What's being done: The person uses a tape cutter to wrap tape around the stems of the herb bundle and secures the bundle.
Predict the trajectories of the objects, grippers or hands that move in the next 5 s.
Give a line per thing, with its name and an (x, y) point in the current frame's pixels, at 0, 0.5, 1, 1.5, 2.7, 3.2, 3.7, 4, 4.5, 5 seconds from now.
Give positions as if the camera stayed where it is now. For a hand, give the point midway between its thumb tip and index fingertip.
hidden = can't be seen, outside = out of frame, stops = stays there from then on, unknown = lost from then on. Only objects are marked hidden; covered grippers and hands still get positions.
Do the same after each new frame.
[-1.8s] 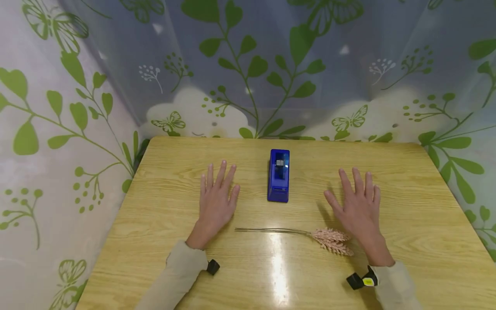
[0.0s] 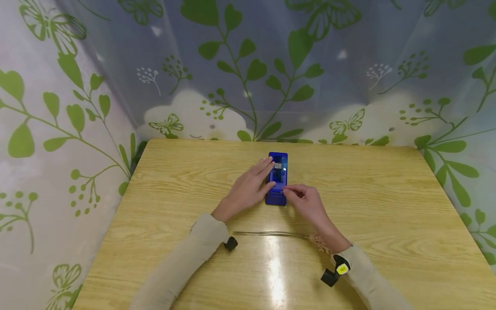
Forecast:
strip of clear tape: hidden (279, 184) (278, 181) (280, 184) (280, 211) (280, 224) stops
left hand: (273, 172) (273, 172) (273, 172) (273, 172) (274, 172) (273, 172) (267, 199) (268, 227) (267, 230) (262, 232)
right hand: (282, 188) (280, 186) (279, 183) (280, 190) (282, 229) (279, 249) (275, 254) stops

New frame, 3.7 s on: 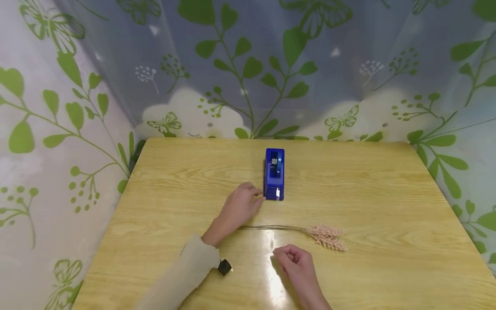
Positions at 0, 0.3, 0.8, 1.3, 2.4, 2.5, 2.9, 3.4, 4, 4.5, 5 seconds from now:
dried herb bundle with pink heads: (301, 230) (301, 230) (301, 234) (301, 236) (306, 249) (306, 249) (309, 249) (311, 250) (309, 249) (309, 248) (312, 245)
left hand: (264, 195) (266, 222) (265, 225) (260, 227) (275, 240) (275, 242) (276, 246) (275, 245) stops
right hand: (273, 248) (271, 247) (273, 247) (272, 247) (274, 245) (274, 245) (276, 246) (278, 248) (276, 252) (282, 244) (284, 244)

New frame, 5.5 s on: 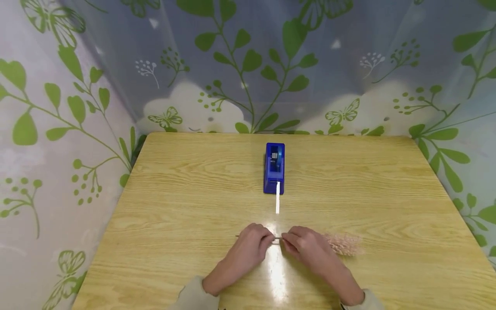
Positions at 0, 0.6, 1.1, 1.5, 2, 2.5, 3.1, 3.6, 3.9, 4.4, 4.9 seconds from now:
dried herb bundle with pink heads: (309, 241) (307, 242) (307, 237) (307, 236) (308, 234) (308, 235) (306, 239) (307, 237) (306, 235) (308, 233) (310, 230)

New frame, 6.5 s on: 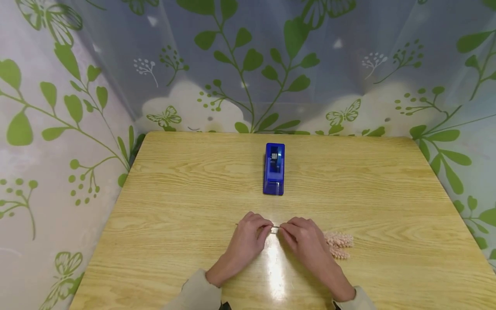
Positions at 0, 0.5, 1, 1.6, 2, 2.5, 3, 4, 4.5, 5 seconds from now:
dried herb bundle with pink heads: (307, 235) (307, 235) (307, 230) (305, 229) (304, 229) (306, 227) (306, 228) (305, 228) (305, 222) (305, 223)

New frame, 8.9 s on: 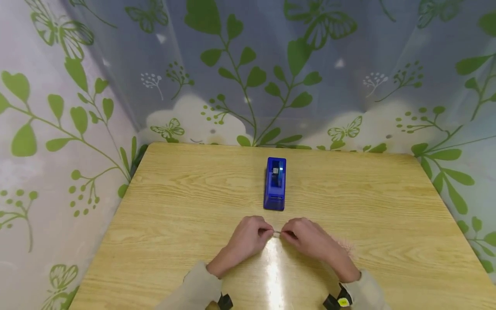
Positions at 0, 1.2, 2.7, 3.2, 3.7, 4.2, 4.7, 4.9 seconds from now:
dried herb bundle with pink heads: (307, 239) (307, 234) (305, 233) (307, 230) (306, 226) (306, 224) (307, 223) (308, 220)
right hand: (282, 233) (280, 230) (280, 226) (280, 223) stops

